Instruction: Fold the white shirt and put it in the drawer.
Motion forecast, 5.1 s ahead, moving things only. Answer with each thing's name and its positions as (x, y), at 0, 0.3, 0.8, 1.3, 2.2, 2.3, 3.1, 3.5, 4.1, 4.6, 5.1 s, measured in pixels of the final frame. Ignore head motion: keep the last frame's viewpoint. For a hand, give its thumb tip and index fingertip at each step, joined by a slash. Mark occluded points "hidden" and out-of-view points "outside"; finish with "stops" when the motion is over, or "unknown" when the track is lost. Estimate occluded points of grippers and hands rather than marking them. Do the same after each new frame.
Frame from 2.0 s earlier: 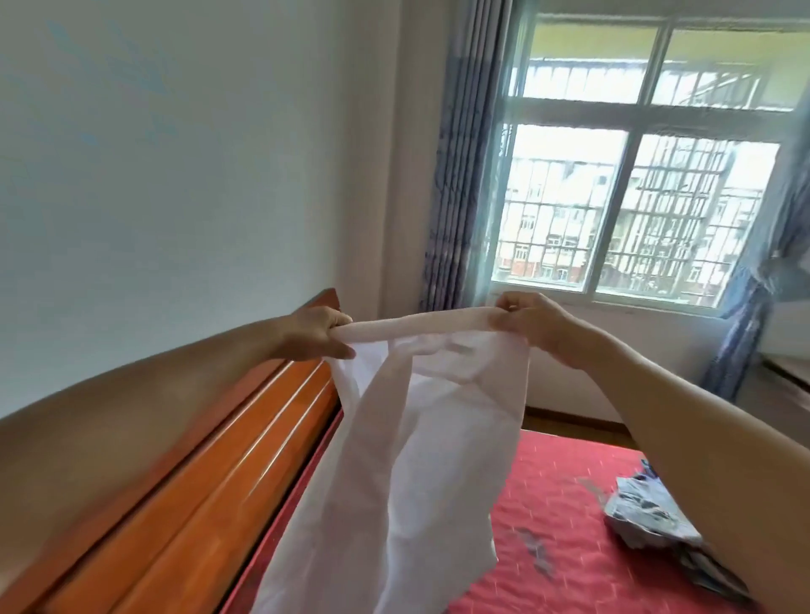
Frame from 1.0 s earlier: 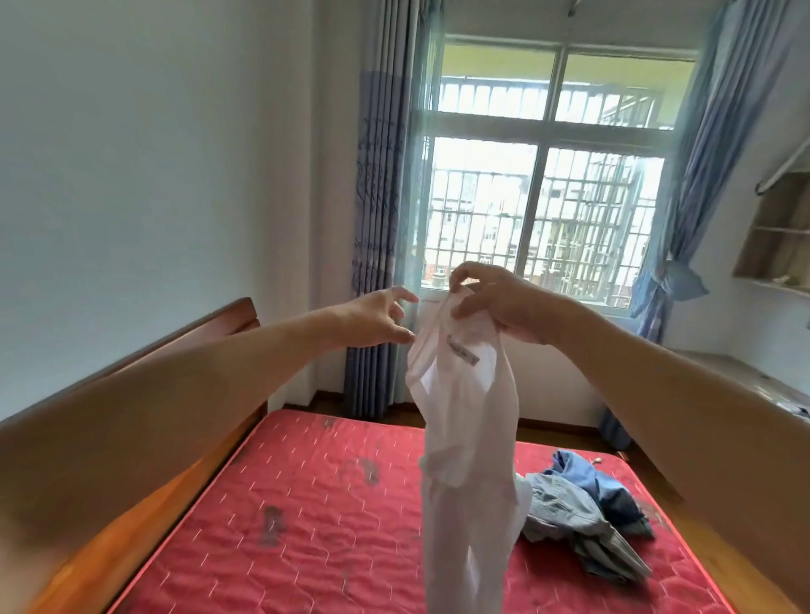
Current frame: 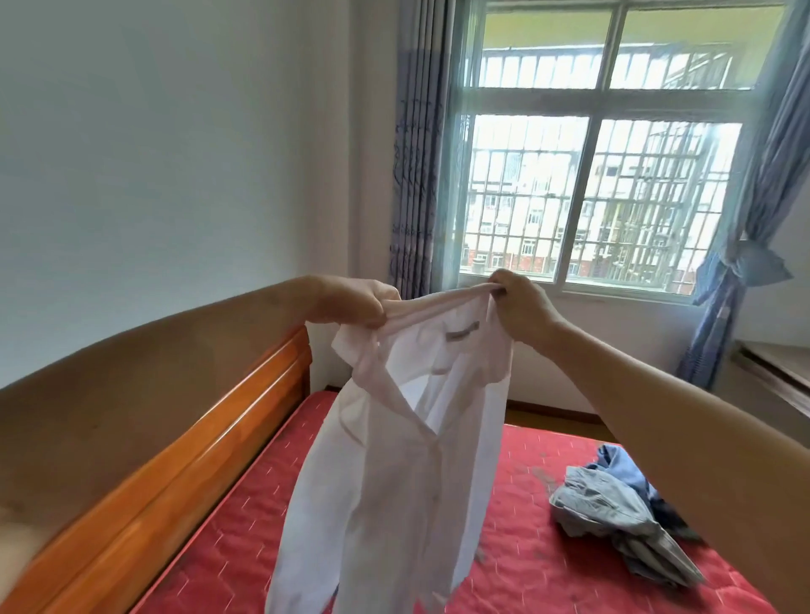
white button-up shirt: (405, 475) (422, 464) (418, 491) (432, 490) (422, 427) (418, 428) (321, 574) (323, 583) outside outside (429, 591)
left hand: (376, 331)/(397, 326) (392, 334)/(405, 333) (366, 312)/(383, 314) (358, 309)/(379, 309) (360, 268)/(363, 273) (353, 265)/(355, 269) (289, 360)/(298, 371) (280, 377)/(297, 376) (323, 433)/(318, 438) (356, 500)/(360, 508) (383, 487)/(388, 493)
right hand: (505, 291)/(487, 299) (492, 269)/(485, 272) (504, 310)/(492, 308) (517, 316)/(504, 321) (504, 294)/(508, 305) (493, 294)/(505, 305) (452, 406)/(473, 431) (472, 423)/(493, 452) (506, 476)/(513, 480) (503, 525)/(509, 533) (489, 504)/(483, 513)

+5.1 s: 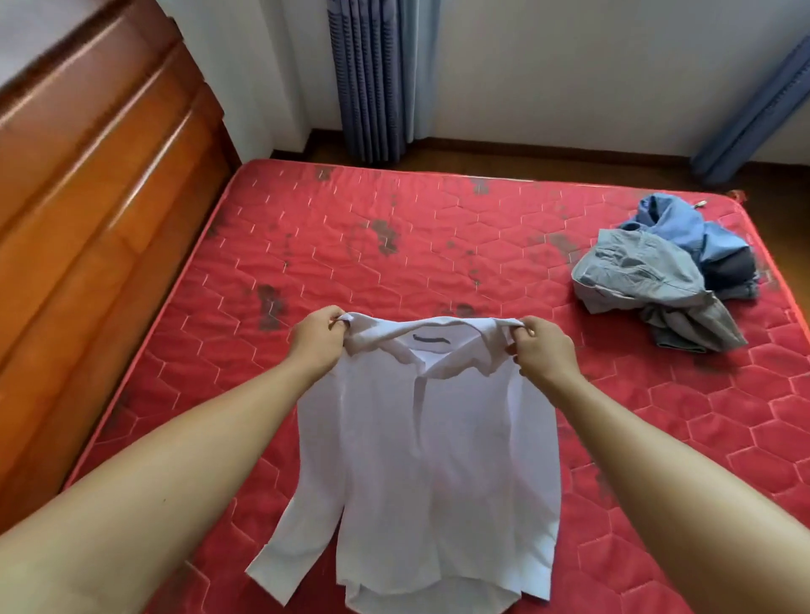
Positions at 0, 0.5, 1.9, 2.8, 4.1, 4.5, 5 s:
white button-up shirt: (427, 468) (426, 426) (430, 438) (422, 463) (423, 460) (419, 459) (425, 462)
left hand: (340, 324)/(348, 334) (381, 301)/(380, 282) (352, 565)/(361, 537) (293, 574)/(300, 565) (286, 493)/(272, 467) (292, 474)/(294, 467) (345, 502)/(351, 496)
right hand: (519, 333)/(509, 346) (487, 310)/(493, 304) (501, 575)/(506, 549) outside (430, 496)/(437, 480) (338, 469)/(351, 466) (406, 492)/(401, 486)

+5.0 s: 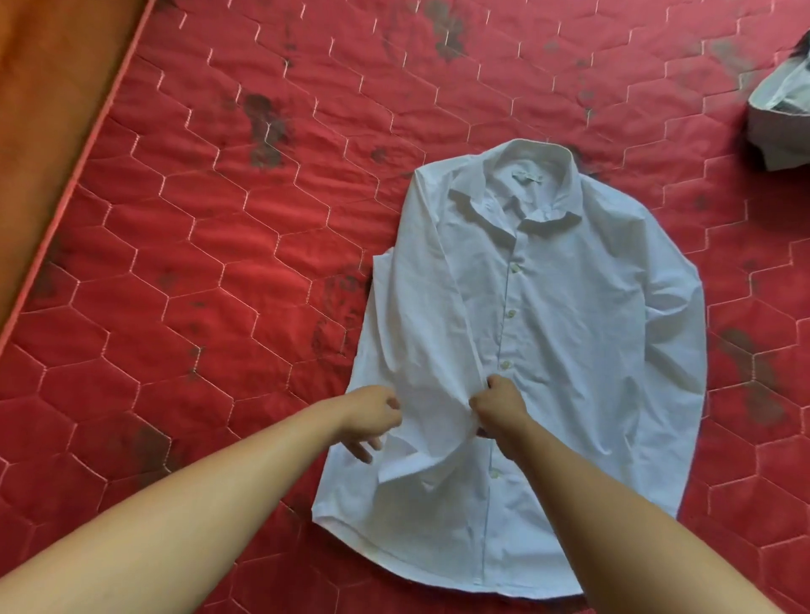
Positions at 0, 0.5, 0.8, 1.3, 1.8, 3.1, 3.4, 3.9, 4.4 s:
left hand: (394, 414)/(398, 405) (407, 394)/(401, 375) (412, 338)/(402, 328) (414, 301)/(407, 298) (399, 275)/(398, 257) (429, 479)/(453, 482) (422, 463)/(410, 450) (408, 479)/(424, 461) (424, 455)/(428, 437)
right hand: (480, 405)/(469, 395) (488, 508)/(480, 494) (491, 496)/(473, 475) (502, 456)/(507, 454) (455, 272)/(463, 278) (451, 566)/(463, 570) (497, 507)/(514, 513) (491, 527)/(497, 506) (516, 492)/(521, 513)

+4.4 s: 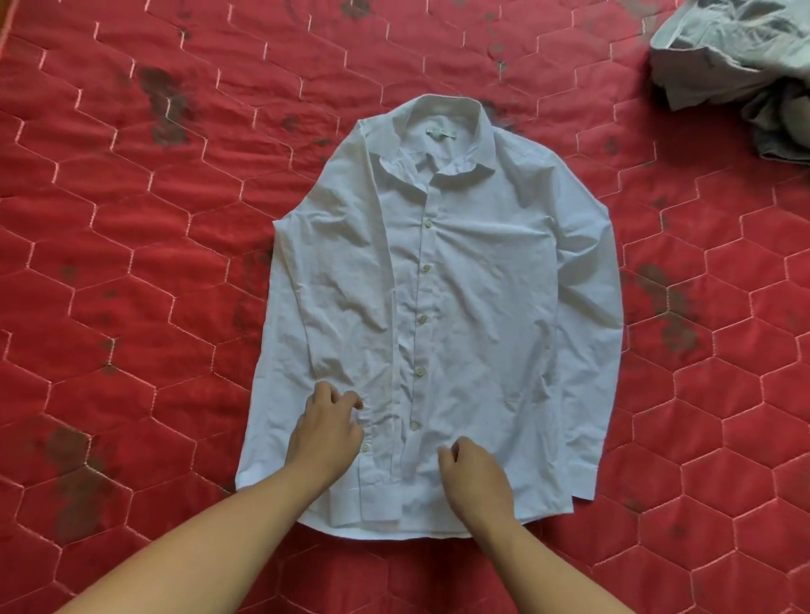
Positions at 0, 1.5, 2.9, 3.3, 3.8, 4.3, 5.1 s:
left hand: (353, 421)/(357, 403) (479, 382)/(490, 376) (451, 371)/(435, 367) (468, 311)/(467, 301) (467, 311)/(467, 297) (463, 313)/(457, 306) (443, 392)/(440, 385)
right hand: (445, 443)/(452, 463) (493, 470)/(478, 472) (531, 409)/(511, 372) (503, 346)/(496, 330) (509, 312)/(510, 308) (569, 289)/(557, 273) (495, 406)/(484, 403)

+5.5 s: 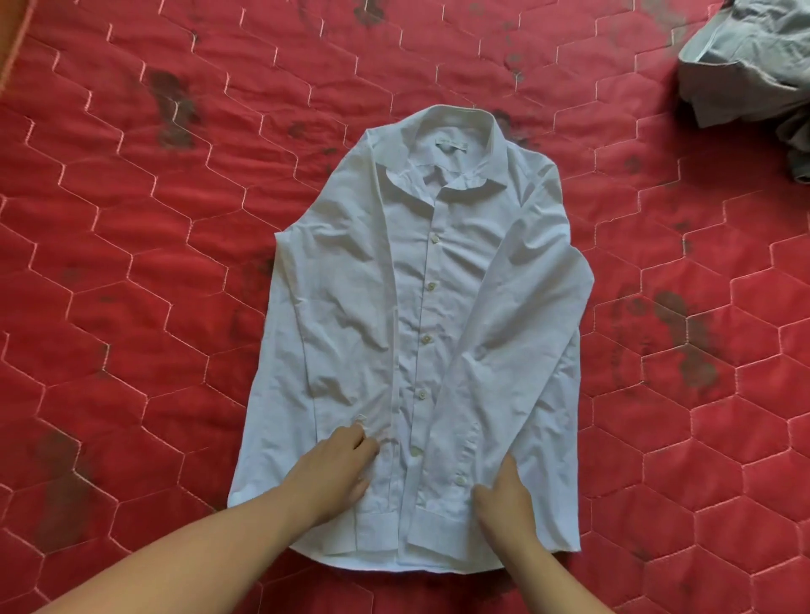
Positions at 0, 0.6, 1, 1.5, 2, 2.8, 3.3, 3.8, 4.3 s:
white button-up shirt: (424, 348) (421, 346) (420, 344) (422, 331) (435, 270) (433, 266) (429, 308) stops
left hand: (370, 477)/(375, 448) (329, 564)/(362, 517) (313, 555)/(346, 522) (323, 521)/(337, 496) (355, 268)/(365, 227) (354, 380)/(373, 364) (396, 390)/(395, 373) (399, 296)/(397, 272) (393, 299)/(393, 293)
right hand: (479, 484)/(490, 450) (452, 569)/(443, 511) (467, 544)/(460, 539) (494, 542)/(474, 515) (522, 289)/(521, 254) (489, 399)/(475, 384) (442, 387)/(449, 380) (478, 306)/(491, 278) (487, 313)/(485, 304)

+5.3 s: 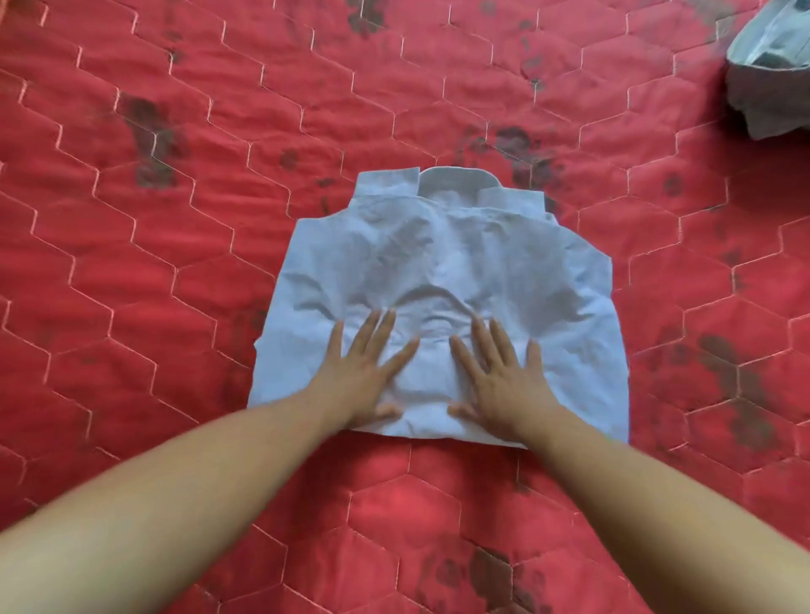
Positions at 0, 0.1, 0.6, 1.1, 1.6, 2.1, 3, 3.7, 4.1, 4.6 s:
white button-up shirt: (440, 310) (440, 310) (440, 317) (426, 425) (409, 433) (412, 448) (528, 432) (438, 384) (379, 319) (381, 322)
left hand: (398, 408)/(413, 336) (397, 414)/(412, 339) (308, 421)/(331, 408) (326, 523)/(328, 491) (278, 445)/(254, 402) (304, 463)/(307, 450) (546, 488)/(546, 455) (370, 345)/(390, 315) (382, 330)/(367, 280) (345, 324)/(338, 278)
right hand: (447, 403)/(457, 336) (451, 411)/(461, 341) (544, 460)/(516, 434) (498, 546)/(480, 517) (352, 366)/(331, 341) (324, 368)/(299, 363) (603, 421)/(573, 399) (513, 343)/(519, 288) (418, 333)/(430, 271) (394, 343)/(404, 288)

